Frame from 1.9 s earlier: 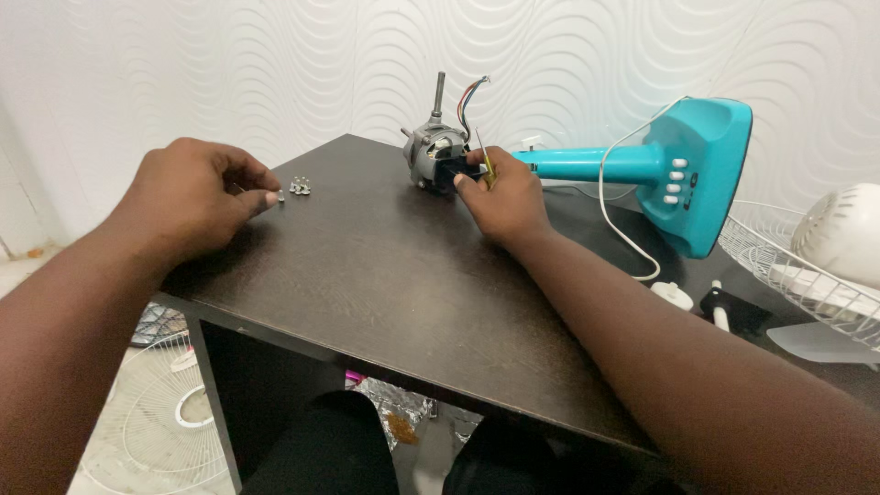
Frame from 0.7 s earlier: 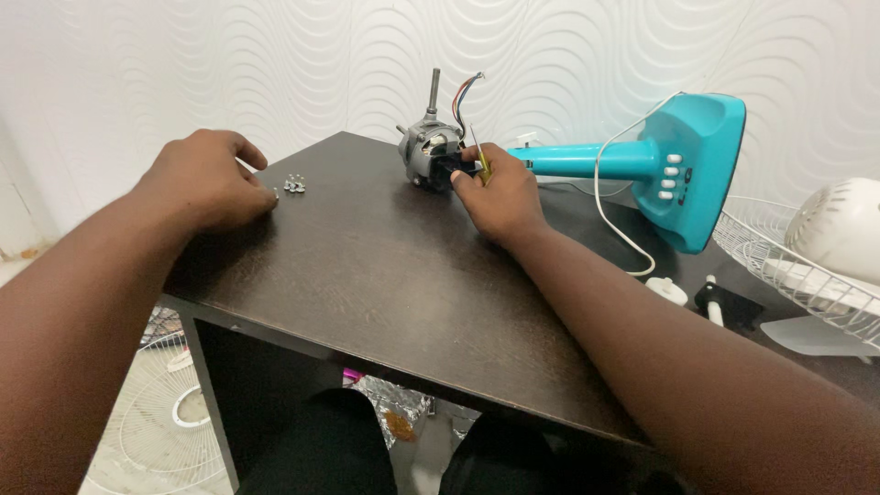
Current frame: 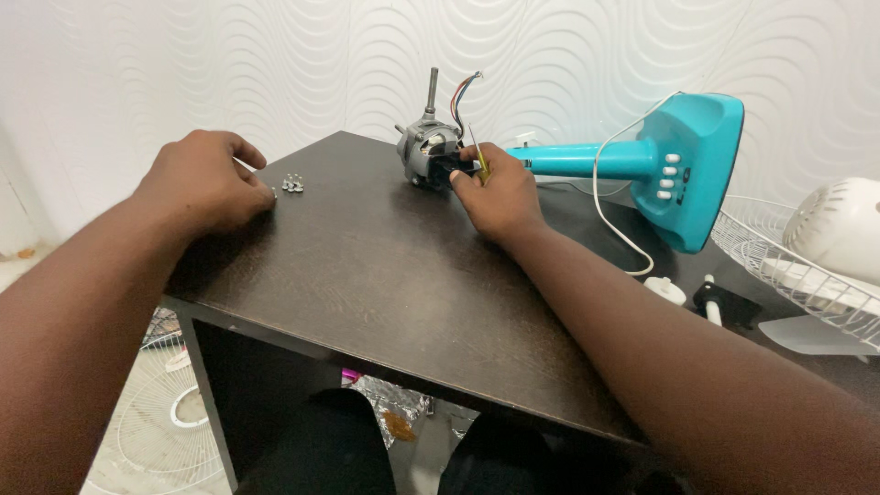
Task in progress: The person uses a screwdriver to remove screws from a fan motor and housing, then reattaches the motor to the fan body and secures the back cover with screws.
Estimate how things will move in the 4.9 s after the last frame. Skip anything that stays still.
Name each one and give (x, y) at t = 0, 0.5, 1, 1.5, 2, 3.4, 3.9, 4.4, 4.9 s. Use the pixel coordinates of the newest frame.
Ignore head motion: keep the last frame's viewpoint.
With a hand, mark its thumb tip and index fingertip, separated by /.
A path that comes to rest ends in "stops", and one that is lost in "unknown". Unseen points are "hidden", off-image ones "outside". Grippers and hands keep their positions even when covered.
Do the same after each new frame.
yellow-handled screwdriver: (483, 164) (483, 163) (487, 163) (487, 154) (477, 169) (486, 175) (494, 178) (500, 167) (499, 178)
left hand: (263, 201)/(253, 170) (318, 168)/(307, 136) (450, 184)/(401, 123) (428, 169)/(403, 130) (428, 164)/(410, 132) (443, 165)/(399, 119) (435, 160)/(407, 121) stops
right hand: (455, 177)/(464, 161) (457, 178)/(465, 162) (463, 177)/(464, 156) (493, 154)/(483, 164) (472, 175)/(471, 177) (491, 166)/(484, 170) (495, 161)/(490, 171) (485, 170)/(494, 161) (504, 159)/(497, 170)

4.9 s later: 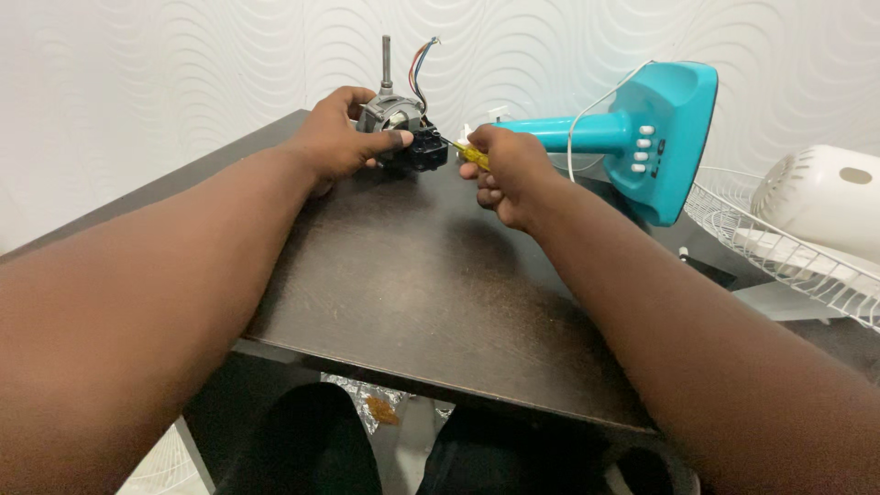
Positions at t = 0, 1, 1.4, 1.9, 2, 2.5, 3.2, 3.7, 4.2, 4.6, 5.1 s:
gray fan motor with black gearbox: (395, 124) (398, 125) (402, 128) (398, 125) (399, 126) (397, 124) (397, 125) (399, 125) (414, 132) (410, 131) (395, 125)
yellow-handled screwdriver: (472, 155) (475, 154) (468, 150) (464, 146) (463, 147) (469, 150) (460, 151) (474, 144) (473, 131) (479, 154) (470, 160)
left hand: (407, 139)/(373, 98) (412, 141)/(384, 90) (415, 144)/(386, 94) (409, 138)/(388, 89) (409, 142)/(387, 90) (408, 139)/(383, 88) (406, 140)/(384, 89) (408, 139)/(386, 91) (420, 148)/(406, 96) (416, 143)/(400, 95) (403, 138)/(384, 93)
right hand: (476, 135)/(470, 147) (480, 139)/(469, 150) (464, 144)/(465, 155) (470, 142)/(466, 154) (464, 140)/(466, 143) (460, 158)/(467, 136) (463, 158)/(469, 146) (466, 153)/(479, 142) (460, 142)/(469, 154) (476, 135)/(458, 148) (470, 145)/(466, 154)

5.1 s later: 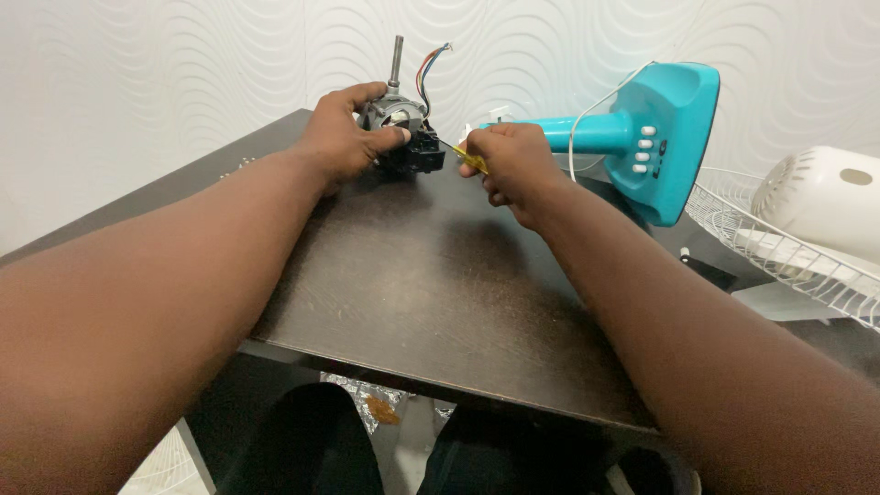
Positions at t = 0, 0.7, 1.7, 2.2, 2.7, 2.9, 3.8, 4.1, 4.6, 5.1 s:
gray fan motor with black gearbox: (396, 124) (394, 123) (395, 121) (402, 127) (416, 135) stops
yellow-handled screwdriver: (470, 159) (469, 157) (461, 157) (490, 131) (485, 135) (485, 135) (493, 157) (491, 131) (492, 146) (494, 161)
left hand: (403, 136)/(385, 92) (403, 135)/(383, 92) (403, 132)/(385, 88) (409, 141)/(393, 90) (423, 149)/(414, 97) (424, 149)/(417, 99) (427, 152)/(419, 101) (424, 147)/(415, 98) (425, 151)/(416, 103) (416, 147)/(403, 102)
right hand: (471, 144)/(466, 154) (470, 143)/(466, 151) (464, 145)/(459, 151) (462, 143)/(467, 148) (461, 150)/(474, 155) (461, 152)/(472, 155) (464, 147)/(479, 151) (469, 146)/(472, 152) (465, 151)/(474, 155) (487, 133)/(471, 158)

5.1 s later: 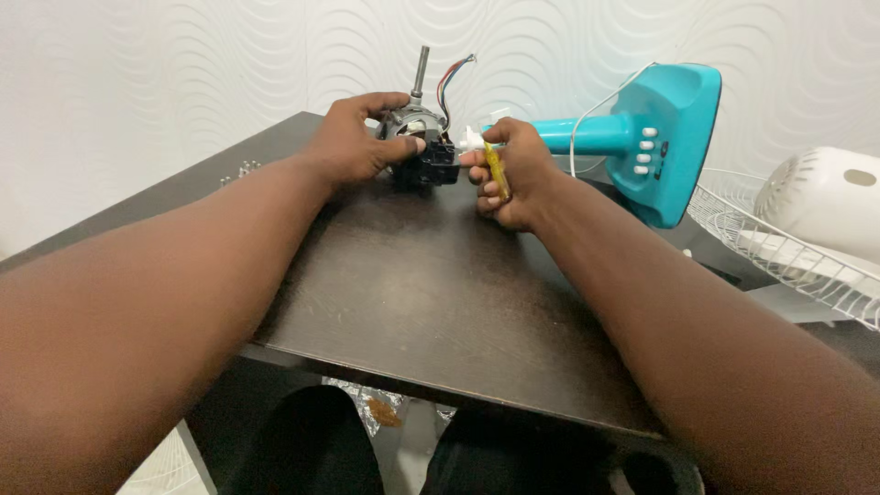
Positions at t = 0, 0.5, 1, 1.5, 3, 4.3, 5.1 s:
gray fan motor with black gearbox: (415, 135) (400, 127) (400, 127) (398, 126) (414, 133) (418, 136) (420, 137)
yellow-handled screwdriver: (494, 162) (485, 167) (479, 168) (472, 163) (478, 133) (501, 158) (491, 134)
right hand: (486, 135)/(471, 159) (487, 155)/(464, 169) (477, 155)/(458, 165) (468, 150)/(466, 164) (455, 146)/(470, 154) (470, 144)/(476, 155) (461, 155)/(474, 158)

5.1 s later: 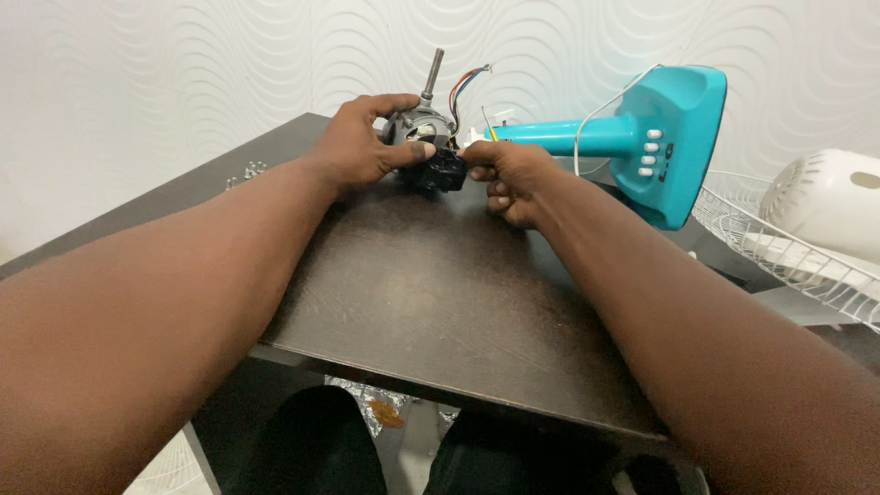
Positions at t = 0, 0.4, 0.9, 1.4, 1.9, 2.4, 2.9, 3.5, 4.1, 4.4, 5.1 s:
gray fan motor with black gearbox: (422, 138) (423, 136) (423, 138) (418, 134) (420, 136) (396, 125) (392, 125) (393, 128) (394, 129) (395, 128) (420, 136)
yellow-handled screwdriver: (494, 135) (494, 136) (493, 137) (489, 137) (489, 138) (469, 166) (464, 169) (451, 159) (451, 160) (450, 160) (466, 141)
left hand: (430, 151)/(418, 102) (430, 152)/(419, 104) (428, 152)/(419, 104) (436, 153)/(406, 106) (442, 191)/(402, 98) (426, 171)/(373, 86) (422, 173)/(369, 90) (424, 176)/(368, 93) (425, 175)/(370, 92) (425, 175)/(372, 92) (439, 193)/(406, 94)
right hand: (463, 155)/(476, 159) (462, 153)/(477, 157) (460, 157)/(475, 159) (459, 151)/(474, 158) (457, 152)/(467, 159) (470, 152)/(458, 160) (466, 156)/(456, 163) (446, 171)/(455, 158) (460, 157)/(459, 169) (463, 163)/(462, 173) (455, 159)/(462, 164)

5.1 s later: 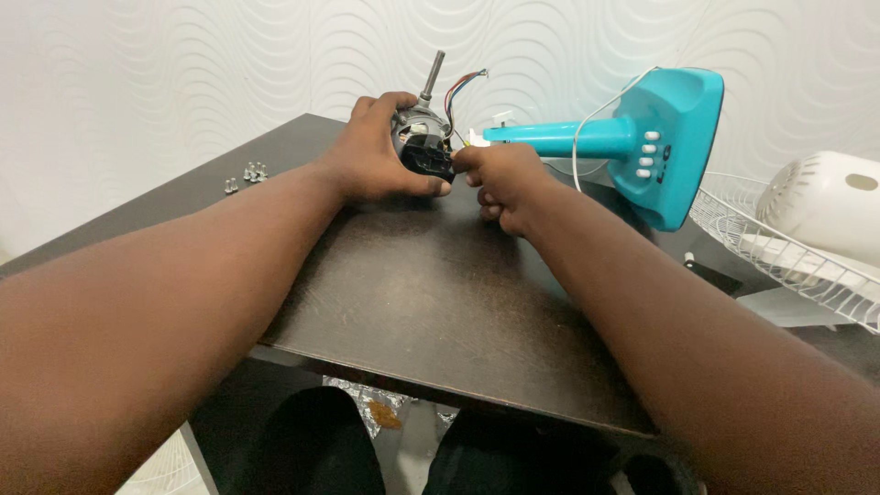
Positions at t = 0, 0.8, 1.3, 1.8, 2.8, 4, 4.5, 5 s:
yellow-handled screwdriver: (466, 143) (474, 141) (478, 140) (476, 134) (498, 162) (487, 141) (476, 134) (484, 142)
left hand: (439, 195)/(406, 96) (442, 200)/(413, 101) (445, 199)/(410, 98) (447, 198)/(413, 101) (449, 201)/(411, 104) (452, 204)/(417, 105) (449, 201)/(414, 103) (431, 135)/(418, 100)
right hand: (455, 160)/(462, 166) (462, 159)/(471, 165) (459, 156)/(466, 163) (462, 159)/(479, 163) (468, 156)/(474, 162) (469, 165)/(480, 169) (468, 156)/(481, 164) (469, 169)/(475, 171)

